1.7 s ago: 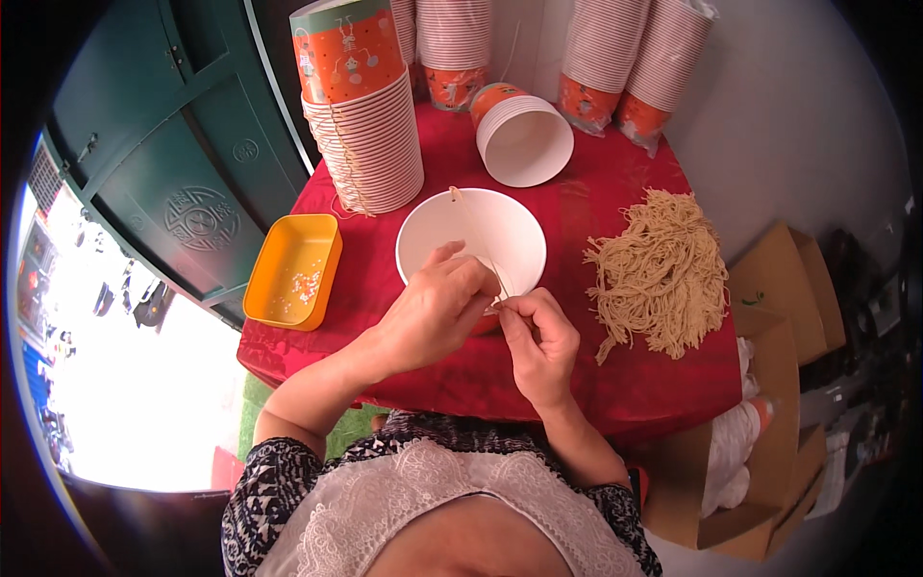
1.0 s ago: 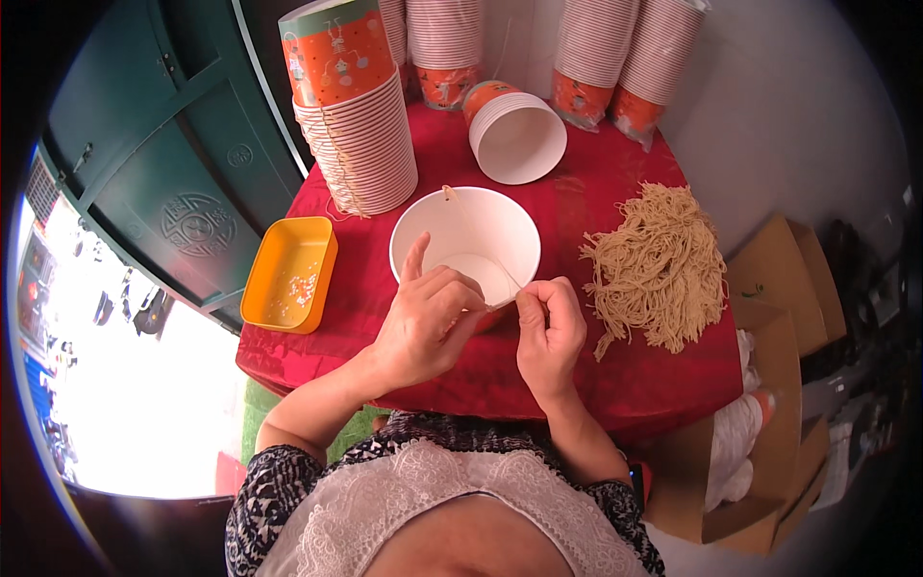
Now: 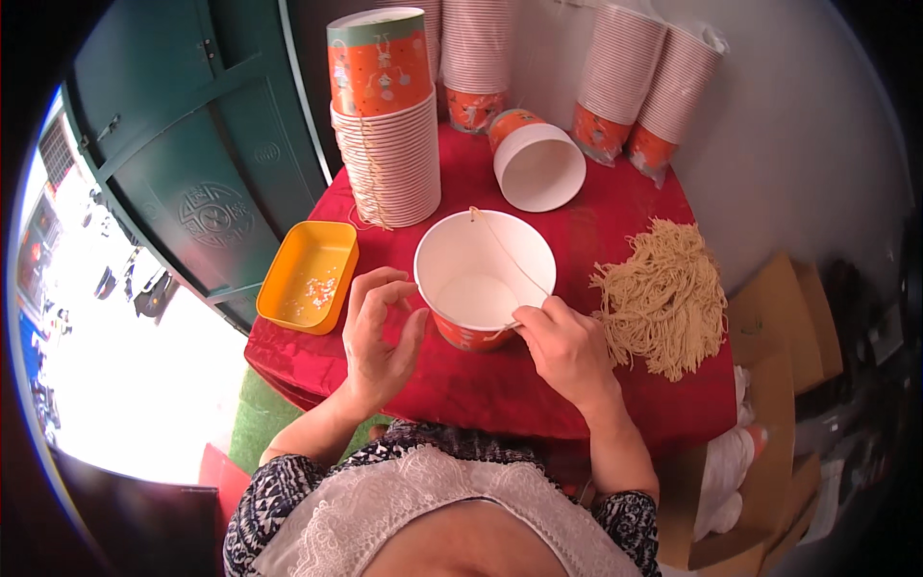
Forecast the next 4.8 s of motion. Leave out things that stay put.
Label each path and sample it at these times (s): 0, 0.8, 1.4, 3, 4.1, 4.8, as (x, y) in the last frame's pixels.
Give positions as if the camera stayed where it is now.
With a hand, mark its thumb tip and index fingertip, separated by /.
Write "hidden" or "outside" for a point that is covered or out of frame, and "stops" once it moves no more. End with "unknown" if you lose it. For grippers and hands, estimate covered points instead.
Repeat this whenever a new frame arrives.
orange paper bucket: (485, 278) (303, 165) (291, 28) (379, 59) (383, 75) (383, 75)
piece of tan twine: (518, 267) (357, 262) (306, 108) (365, 129) hidden hidden
left hand: (420, 313)/(412, 286) (224, 231)/(216, 222) (243, 17)/(237, 10) (372, 7)/(381, 8) (473, 108)/(469, 106) (484, 174)/(479, 169)
right hand: (525, 328)/(519, 310) (475, 321)/(485, 280) (523, 294)/(519, 291) (522, 304)/(520, 303) (513, 300)/(512, 300) (519, 292)/(518, 295)

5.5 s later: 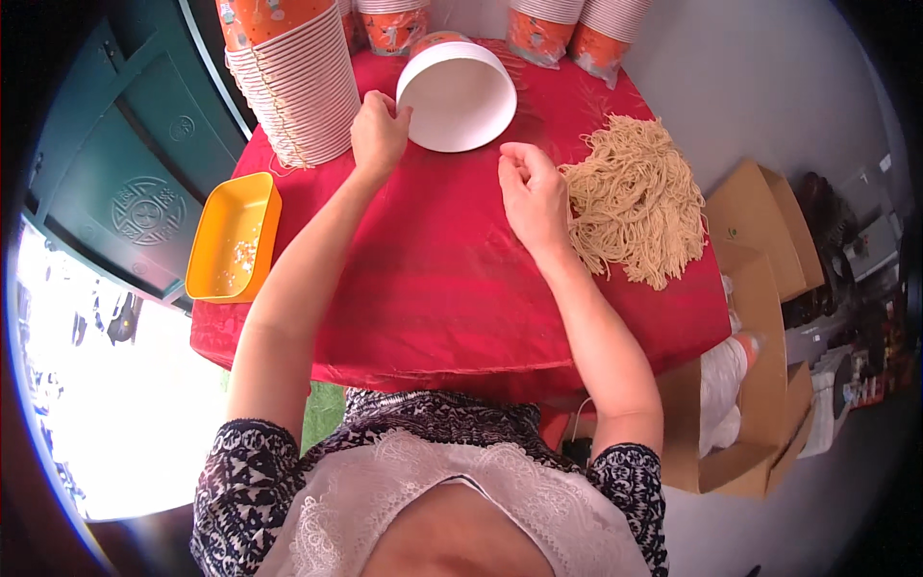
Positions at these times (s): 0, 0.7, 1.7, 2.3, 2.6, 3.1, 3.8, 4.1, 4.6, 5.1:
orange paper bucket: (456, 100) (452, 106) (461, 136) (454, 154) (446, 162) (437, 158) (466, 159) (453, 151) (401, 183) (399, 185)
left hand: (409, 107)/(386, 106) (396, 116)/(393, 108) (403, 163)/(398, 162) (405, 184)/(389, 181) (385, 175)/(366, 158) (437, 220)/(434, 208) (437, 223)/(429, 216) (417, 217)/(413, 211) (214, 236)/(212, 237) (222, 213)/(232, 168)
right hand: (502, 159)/(505, 148) (507, 112)/(512, 102) (531, 169)/(511, 168) (517, 181)/(504, 172) (484, 194)/(485, 193) (462, 216)/(465, 210) (447, 233)/(456, 229) (456, 219)/(463, 208) (439, 225)/(428, 218) (590, 198)/(585, 182)

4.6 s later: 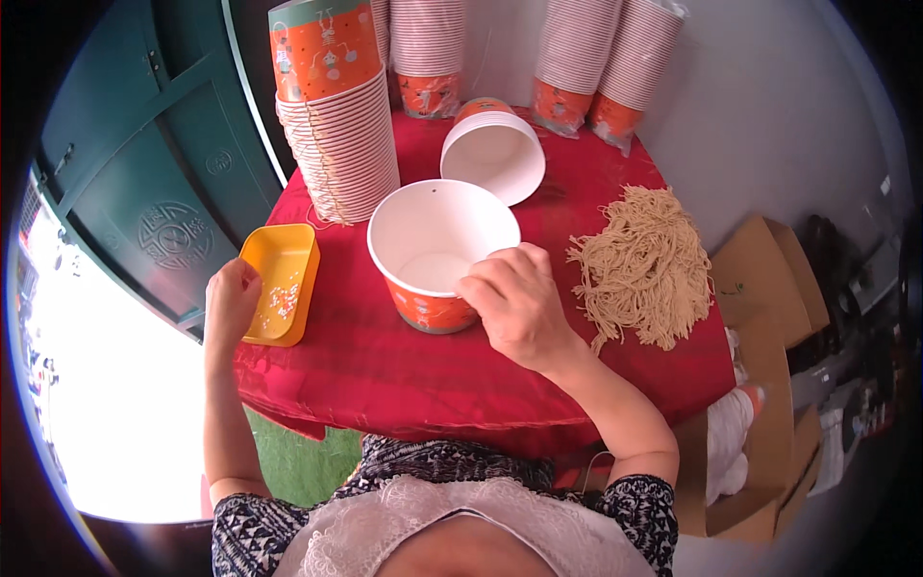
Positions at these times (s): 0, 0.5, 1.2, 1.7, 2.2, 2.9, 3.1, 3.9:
piece of tan twine: hidden hidden hidden hidden hidden (575, 346) (573, 348) (521, 364)
left hand: (251, 277)/(249, 277) (269, 260)/(283, 220) (339, 324)/(353, 317) (361, 341)/(376, 332) (486, 379)/(490, 372) (468, 381)/(471, 378) (466, 381)/(469, 377) (509, 364)/(499, 371)
right hand: (475, 295)/(467, 289) (608, 272)/(604, 258) (626, 344)/(631, 343) (618, 353)/(625, 355) (555, 374)/(557, 374) (586, 347)/(587, 344) (587, 346)/(589, 346) (528, 361)/(533, 357)

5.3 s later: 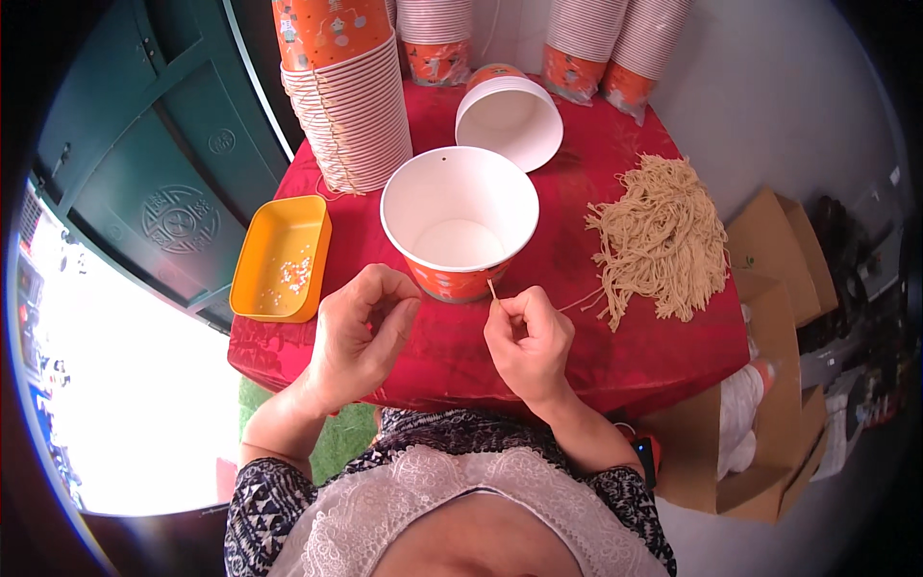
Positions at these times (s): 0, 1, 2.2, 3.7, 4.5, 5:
piece of tan twine: (526, 313) (520, 296) (521, 275) (517, 233) (514, 233) (510, 236)
left hand: (410, 307)/(408, 301) (444, 242)/(456, 218) (492, 254)/(482, 260) (507, 247)/(500, 252) (503, 259)/(496, 253) (489, 242)/(490, 232)
right hand: (494, 302)/(506, 316) (487, 281)/(499, 292) (498, 275)/(502, 273) (517, 253)/(523, 243) (519, 244)/(518, 236) (519, 244)/(516, 234)

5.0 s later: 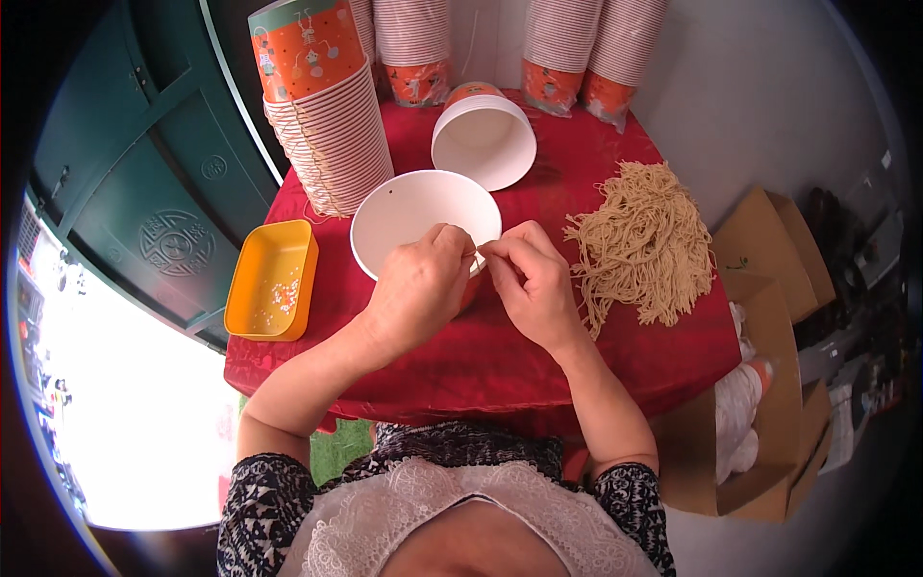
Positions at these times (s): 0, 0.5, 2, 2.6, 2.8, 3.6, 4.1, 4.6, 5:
orange paper bucket: (427, 239) (427, 239) (427, 239) (430, 228) (432, 226) (440, 210) (442, 210) (443, 212) (442, 219)
piece of tan twine: (482, 252) (487, 248) (481, 272) (479, 273) (478, 272) (478, 262) (498, 281) (498, 283) (479, 268)
left hand: (462, 259)/(461, 249) (465, 262)/(463, 249) (459, 269)/(453, 264) (466, 281)/(462, 273) (464, 272)/(460, 265) (462, 269)/(466, 263) (454, 273)/(459, 270) (453, 267)/(457, 269) (431, 245)/(440, 228)
right hand: (491, 259)/(487, 250) (484, 268)/(480, 256) (495, 270)/(495, 272) (484, 266)/(489, 265) (485, 268)/(486, 265) (488, 262)/(478, 269) (509, 292)/(511, 277) (526, 300)/(519, 290) (479, 271)/(487, 261)

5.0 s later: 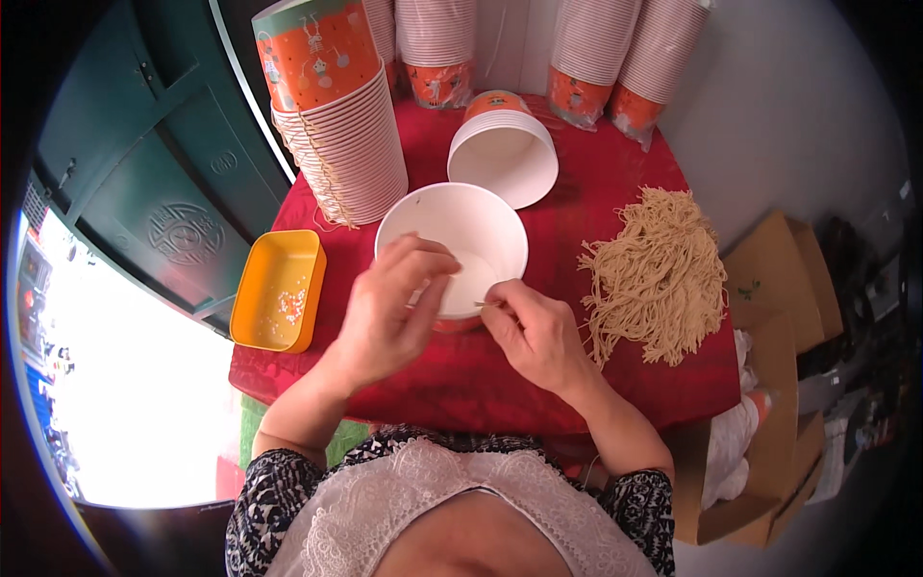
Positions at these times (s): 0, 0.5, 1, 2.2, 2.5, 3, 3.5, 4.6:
orange paper bucket: (453, 255) (460, 357) (422, 254) stops
piece of tan twine: (487, 304) (538, 297) (516, 250) (503, 280) (499, 282) (496, 266) stops
left hand: (439, 283)/(449, 269) (376, 405)/(377, 382) (443, 310)/(426, 304) (472, 365)/(464, 358) (463, 357)/(456, 351) (399, 281)/(397, 281) (405, 279)/(401, 281) (451, 290)/(444, 289)
right hand: (487, 308)/(495, 298) (533, 282)/(525, 291) (587, 286)/(570, 295) (487, 358)/(477, 332) (481, 355)/(484, 345) (485, 330)/(497, 331) (484, 323)/(494, 327) (472, 305)/(477, 299)

